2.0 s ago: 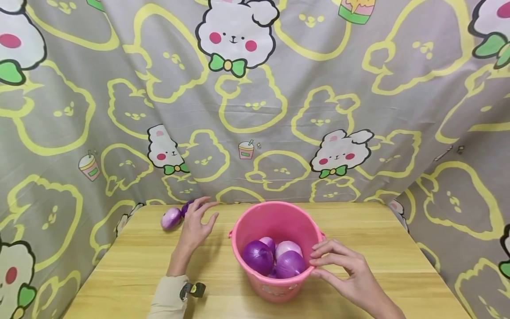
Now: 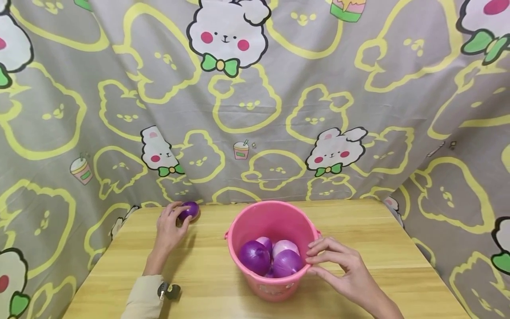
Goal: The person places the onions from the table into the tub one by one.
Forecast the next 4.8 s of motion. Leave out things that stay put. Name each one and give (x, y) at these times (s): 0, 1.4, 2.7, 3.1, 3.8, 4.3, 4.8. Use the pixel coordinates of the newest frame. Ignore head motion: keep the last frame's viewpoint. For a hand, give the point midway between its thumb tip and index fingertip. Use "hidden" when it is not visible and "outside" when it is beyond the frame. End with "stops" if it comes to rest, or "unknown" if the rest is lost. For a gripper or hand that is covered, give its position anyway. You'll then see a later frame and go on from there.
left hand: (188, 214) (174, 217) (171, 218) stops

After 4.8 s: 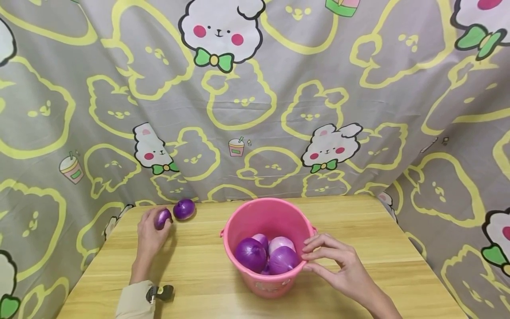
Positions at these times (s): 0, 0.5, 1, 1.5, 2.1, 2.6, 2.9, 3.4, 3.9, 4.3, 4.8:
purple and white onion: (161, 218) (162, 218) (164, 216) (164, 214) (164, 211) (166, 210) (166, 209) (167, 207) stops
left hand: (164, 216) (166, 215) (170, 213) (169, 211) (168, 209) (172, 208) (172, 207) (172, 205) stops

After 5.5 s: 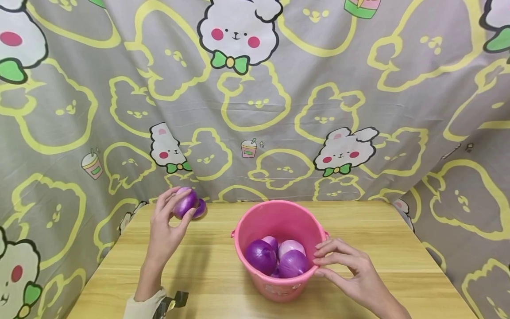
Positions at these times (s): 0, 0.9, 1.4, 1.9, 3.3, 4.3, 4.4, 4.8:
purple and white onion: (185, 203) (191, 203) (196, 204) (202, 204) (223, 202) (237, 204) (238, 204) (245, 205)
left hand: (191, 203) (199, 205) (202, 206) (209, 207) (231, 205) (244, 209) (245, 209) (250, 210)

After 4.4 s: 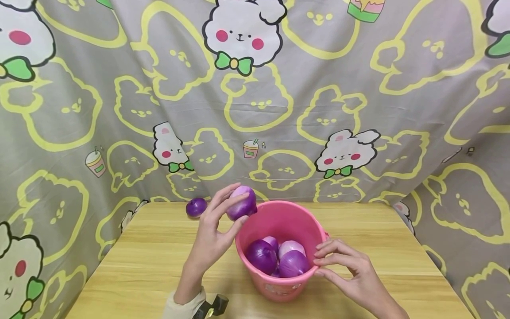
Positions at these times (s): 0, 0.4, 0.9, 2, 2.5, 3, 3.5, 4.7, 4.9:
purple and white onion: (241, 203) (247, 204) (252, 207) (264, 211) (270, 214) (273, 215) stops
left hand: (248, 209) (252, 210) (257, 213) (271, 219) (276, 221) (279, 223) stops

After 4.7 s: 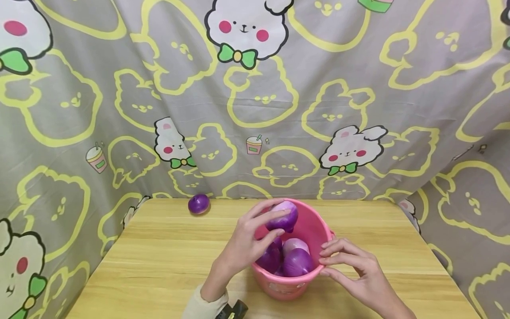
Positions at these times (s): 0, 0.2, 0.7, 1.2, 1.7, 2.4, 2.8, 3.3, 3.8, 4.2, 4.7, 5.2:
purple and white onion: (282, 216) (281, 216) (289, 233) stops
left hand: (288, 223) (286, 223) (287, 223) (271, 213) (251, 200) (240, 196) (237, 194) (228, 191) (225, 188) (220, 186) (219, 187) (212, 188)

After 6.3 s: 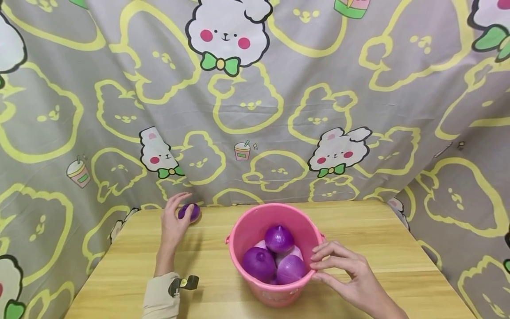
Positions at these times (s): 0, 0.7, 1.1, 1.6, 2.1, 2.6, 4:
left hand: (191, 202) (191, 206) (191, 208) (192, 209) (194, 211) (195, 213) (191, 215)

